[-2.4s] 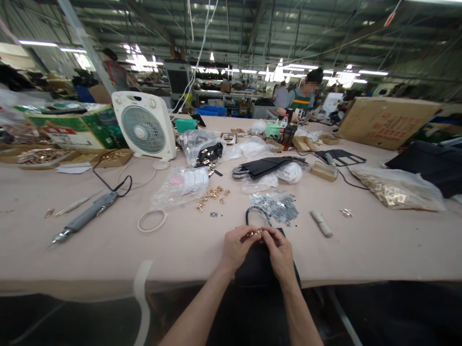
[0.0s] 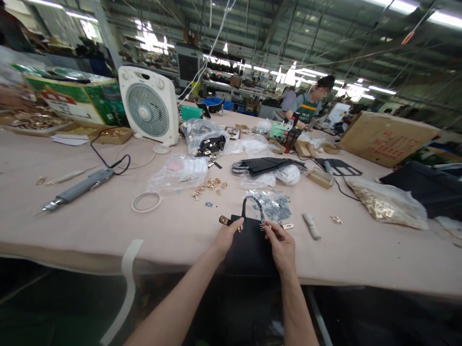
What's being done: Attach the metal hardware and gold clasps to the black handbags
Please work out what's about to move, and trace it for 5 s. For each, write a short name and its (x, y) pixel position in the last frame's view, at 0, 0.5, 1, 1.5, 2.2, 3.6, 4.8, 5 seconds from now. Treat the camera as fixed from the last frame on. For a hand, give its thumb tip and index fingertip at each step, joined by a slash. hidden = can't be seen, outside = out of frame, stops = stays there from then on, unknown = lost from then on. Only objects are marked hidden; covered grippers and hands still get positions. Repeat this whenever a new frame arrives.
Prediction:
black handbag: (250, 247) (249, 246) (247, 245) (249, 247) (249, 248) (286, 267) (245, 252) (246, 250)
gold clasp: (263, 227) (259, 227) (256, 228) (256, 230) (254, 230) hidden hidden hidden
left hand: (242, 219)/(247, 222) (240, 219)/(248, 226) (241, 220)/(248, 224) (243, 220)/(247, 225) (243, 220)/(246, 224) (254, 259)/(283, 238) (227, 238)/(222, 224) (227, 238)/(234, 223)
right hand: (266, 227)/(266, 222) (263, 228)/(261, 224) (260, 230)/(256, 227) (258, 233)/(254, 229) (256, 231)/(252, 229) (277, 287)/(285, 257) (269, 247)/(275, 228) (266, 247)/(270, 232)

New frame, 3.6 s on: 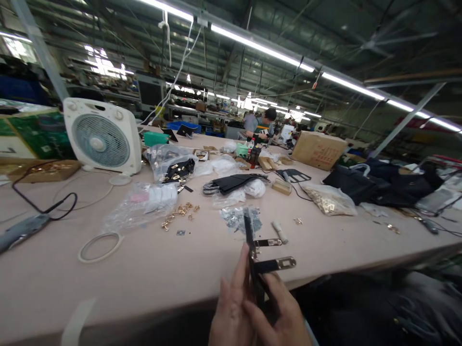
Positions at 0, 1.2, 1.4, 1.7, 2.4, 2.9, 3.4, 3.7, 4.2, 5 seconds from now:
black handbag: (254, 277) (222, 276) (222, 273) (227, 267) (224, 268) (226, 273) (224, 279) (225, 278) (224, 278) (226, 274)
square silver backing plate: hidden hidden hidden hidden (252, 216) (260, 213) (221, 252) stops
left hand: (224, 277)/(250, 250) (203, 266)/(197, 251) (202, 265)/(208, 247) (225, 260)/(225, 246) (223, 261)/(222, 244) (228, 263)/(221, 245) (230, 264)/(222, 247) (229, 262)/(221, 247) stops
right hand: (250, 300)/(254, 267) (243, 263)/(247, 242) (241, 264)/(244, 248) (241, 264)/(243, 250) (252, 216)/(252, 214) (261, 213)/(263, 214) (223, 249)/(224, 252) (223, 251)/(223, 253) stops

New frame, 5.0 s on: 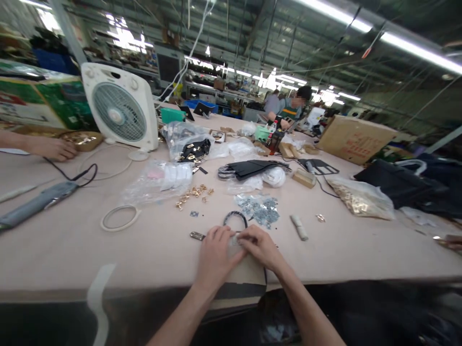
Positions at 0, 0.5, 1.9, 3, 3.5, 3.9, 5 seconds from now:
narrow silver backing plate: hidden hidden hidden hidden (240, 198) (263, 195) (263, 241)
left hand: (242, 249)/(237, 235) (244, 252)/(236, 235) (231, 243)/(237, 234) (227, 242)/(238, 236) (226, 244)/(236, 237) (240, 253)/(237, 236) (262, 250)/(258, 248)
right hand: (241, 241)/(237, 239) (240, 242)/(234, 242) (262, 227)/(258, 220) (252, 207)/(252, 205) (240, 204)/(239, 205) (262, 198)/(260, 196) (267, 243)/(265, 239)

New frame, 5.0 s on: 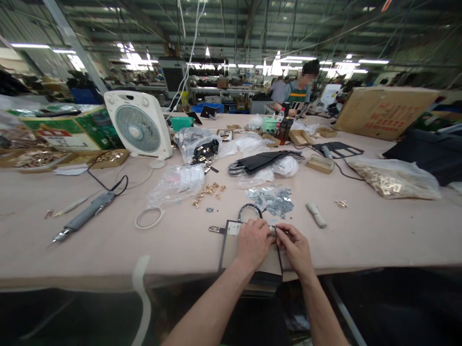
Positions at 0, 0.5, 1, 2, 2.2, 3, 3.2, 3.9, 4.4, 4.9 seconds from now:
left hand: (274, 238)/(270, 236) (276, 243)/(268, 233) (273, 244)/(266, 232) (274, 242)/(267, 231) (273, 242)/(267, 231) (272, 241)/(267, 231) (272, 241)/(267, 231) (263, 234)/(268, 230) stops
right hand: (278, 231)/(276, 228) (277, 231)/(276, 229) (268, 233)/(268, 231) (269, 233)/(267, 231) (269, 233)/(270, 234) (267, 234)/(268, 230) (267, 234)/(268, 233) stops

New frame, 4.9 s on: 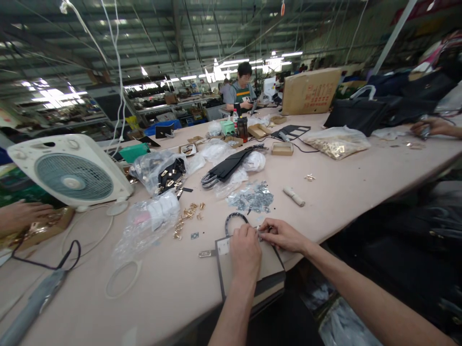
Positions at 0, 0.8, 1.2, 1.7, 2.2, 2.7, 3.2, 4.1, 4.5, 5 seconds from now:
black handbag: (248, 265) (248, 266) (248, 268) (248, 262) (247, 265) (244, 266) (245, 267) (240, 273) (239, 271) (241, 269)
narrow silver backing plate: hidden hidden hidden hidden (274, 208) (257, 216) (258, 220) (220, 254) (221, 254) (224, 250)
left hand: (254, 234)/(257, 235) (255, 236)/(258, 232) (255, 237)/(257, 232) (226, 253)/(226, 242) (227, 255)/(225, 246) (226, 253)/(226, 250) (225, 254)/(225, 253) (232, 259)/(221, 251) (231, 260)/(221, 251) (230, 257)/(221, 247)
right hand: (259, 235)/(261, 233) (258, 236)/(257, 234) (260, 236)/(258, 234) (262, 237)/(259, 236) (275, 210)/(274, 206) (260, 218)/(257, 218) (258, 220)/(259, 221) (221, 253)/(218, 254) (221, 251)/(218, 253) (232, 237)/(230, 228)

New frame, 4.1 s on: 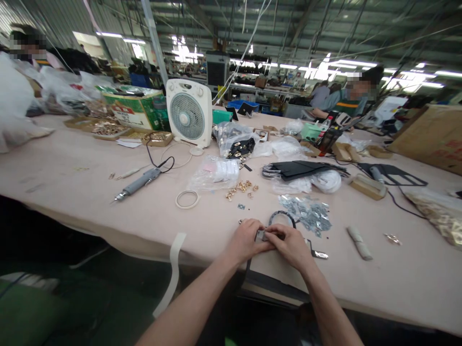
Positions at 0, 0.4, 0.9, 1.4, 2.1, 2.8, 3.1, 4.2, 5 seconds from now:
gray wrapped pressing tool: (359, 243) (359, 243) (359, 243) (358, 244) (360, 240) (312, 235) (313, 234) (316, 249) (315, 251)
left hand: (275, 246)/(267, 233) (274, 246)/(267, 233) (273, 243)/(269, 230) (304, 270)/(315, 257) (310, 266)/(309, 254) (308, 265)/(306, 254) (307, 264)/(305, 254) (307, 262)/(304, 237) (310, 264)/(304, 238)
right hand: (268, 234)/(264, 233) (266, 232)/(263, 232) (288, 230)/(287, 221) (369, 256)/(360, 250) (364, 226)/(359, 225) (327, 211)/(319, 222) (324, 211)/(319, 222) (317, 235)/(312, 241) (333, 241)/(321, 249)

